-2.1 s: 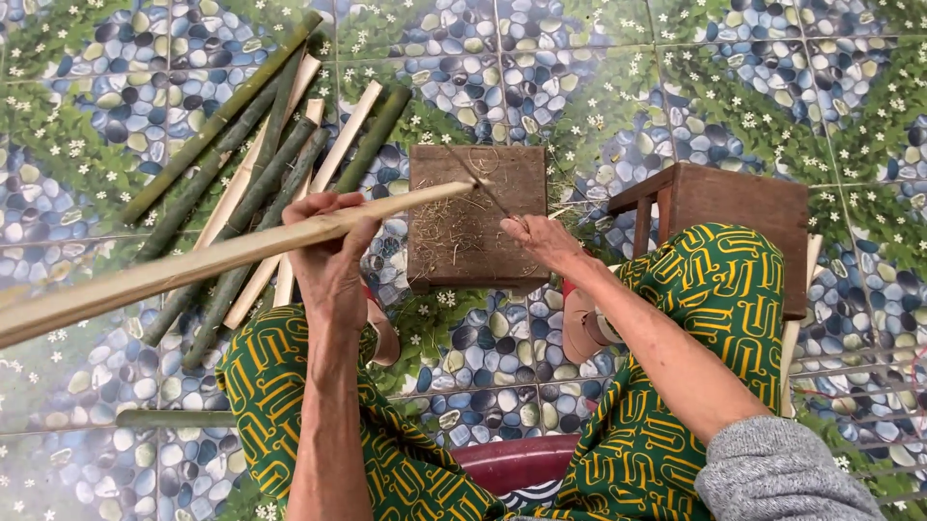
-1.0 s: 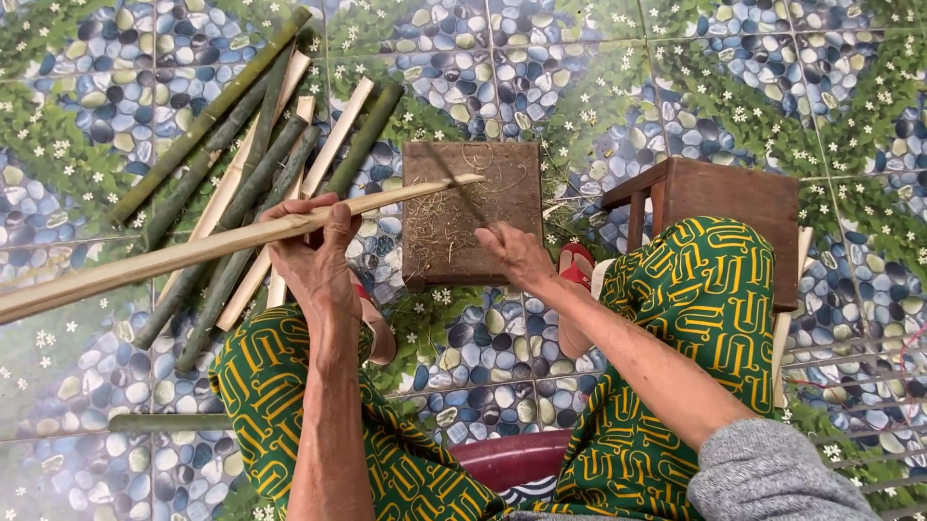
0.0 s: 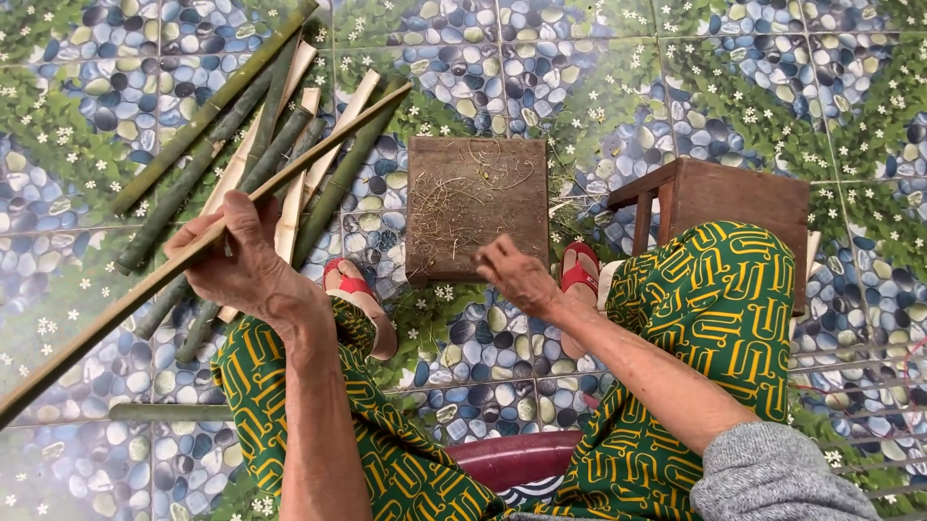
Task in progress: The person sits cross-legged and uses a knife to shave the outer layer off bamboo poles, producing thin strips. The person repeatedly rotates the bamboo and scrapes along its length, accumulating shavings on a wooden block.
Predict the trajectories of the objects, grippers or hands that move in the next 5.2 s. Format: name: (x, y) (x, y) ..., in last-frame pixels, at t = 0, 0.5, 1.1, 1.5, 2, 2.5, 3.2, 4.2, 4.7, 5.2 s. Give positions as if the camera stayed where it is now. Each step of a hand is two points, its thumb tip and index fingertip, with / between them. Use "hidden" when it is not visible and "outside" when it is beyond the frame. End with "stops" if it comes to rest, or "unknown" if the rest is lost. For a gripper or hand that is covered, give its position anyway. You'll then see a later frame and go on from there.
split bamboo strip: (210, 239) (224, 233) (260, 218) (334, 203) (478, 158) (553, 164) (565, 166) (502, 198) (476, 196) (426, 192)
knife with orange wooden handle: (485, 249) (552, 189) (608, 148) (613, 107) (693, 101) (683, 97) (610, 110) (425, 183) (422, 189) (553, 157)
left hand: (227, 191)/(220, 220) (242, 190)/(232, 217) (316, 187)/(272, 185) (406, 192)/(378, 166) (456, 188)/(456, 186) (442, 192)/(433, 180) (439, 193)/(432, 181) (469, 245)/(467, 217) (439, 243)/(440, 214) (436, 224)/(411, 204)
right hand: (478, 265)/(480, 257) (558, 210)/(562, 214) (580, 160)/(586, 177) (575, 167)/(584, 129) (638, 136)/(655, 108) (633, 138)/(649, 106) (572, 156)/(589, 127) (460, 241)/(460, 211) (466, 241)/(467, 216) (527, 228)/(531, 213)

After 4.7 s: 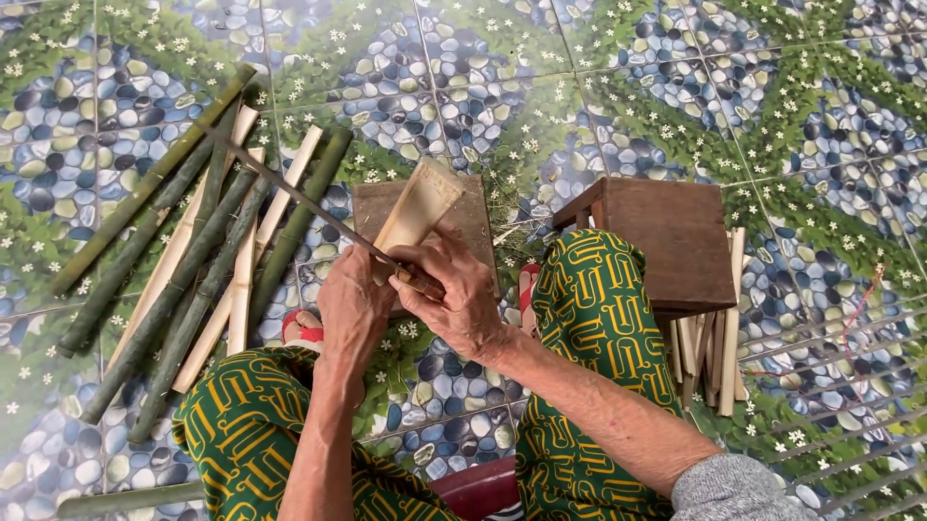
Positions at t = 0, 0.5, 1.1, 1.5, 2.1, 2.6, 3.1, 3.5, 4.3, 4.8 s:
split bamboo strip: (406, 232) (360, 234) (306, 216) (140, 248) (213, 298) (242, 294) (258, 284) (282, 275) (203, 303) (156, 336)
knife with orange wooden handle: (345, 232) (453, 189) (495, 144) (501, 138) (461, 163) (451, 181) (458, 182) (469, 183) (463, 205) (434, 257)
left hand: (382, 281)/(379, 253) (373, 262)/(348, 247) (323, 258)/(323, 246) (225, 247)/(220, 240) outside (16, 333)/(83, 323) (55, 313)/(64, 275) (109, 294)/(152, 281) outside/(20, 318) outside
right hand: (395, 275)/(392, 252) (440, 255)/(442, 241) (468, 192)/(472, 177) (474, 182)/(477, 170) (445, 204)/(443, 184) (439, 211)/(434, 198) (444, 209)/(440, 198) (452, 207)/(448, 195) (459, 210)/(460, 214) (435, 255)/(434, 258)

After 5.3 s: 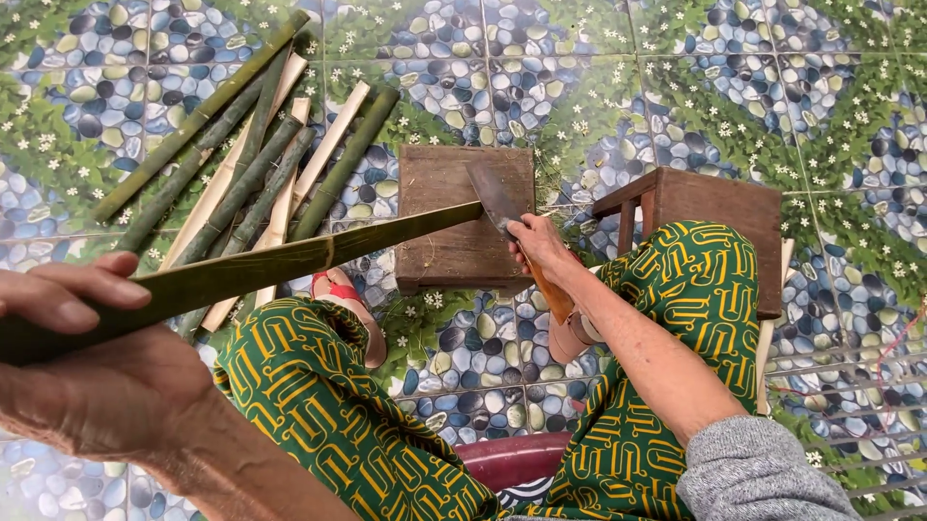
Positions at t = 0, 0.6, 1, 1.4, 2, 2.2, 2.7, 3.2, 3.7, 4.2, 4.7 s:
split bamboo strip: (246, 272) (244, 277) (229, 284) (234, 262) (225, 270) (222, 270) (221, 278) (212, 283) (207, 276) (221, 277) (149, 312)
knife with orange wooden handle: (513, 234) (512, 238) (488, 246) (505, 229) (439, 255) (457, 246) (461, 250) (424, 275) (449, 261) (442, 264) (460, 239)
left hand: outside/(58, 320) outside/(55, 349) outside/(46, 349) outside/(97, 278) outside/(101, 289) outside/(109, 290) outside/(108, 305) outside/(101, 306) (81, 291)/(179, 277) (73, 288)/(171, 276) outside/(101, 308)
right hand: (509, 224)/(511, 236) (501, 222)/(503, 239) (478, 233)/(485, 251) (495, 212)/(499, 231) (438, 251)/(438, 272) (447, 236)/(452, 263) (453, 242)/(455, 264) (417, 263)/(419, 285) (447, 248)/(439, 266) (439, 249)/(435, 272) (453, 229)/(450, 245)

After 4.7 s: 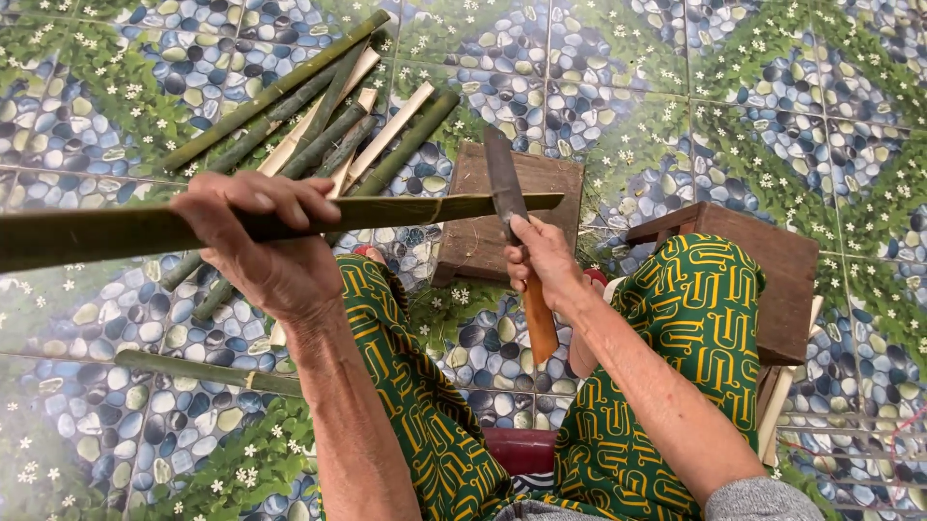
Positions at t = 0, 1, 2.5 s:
knife with orange wooden handle: (517, 232) (502, 237) (518, 207)
right hand: (513, 220)/(506, 236) (499, 229)/(496, 250) (522, 224)/(515, 214)

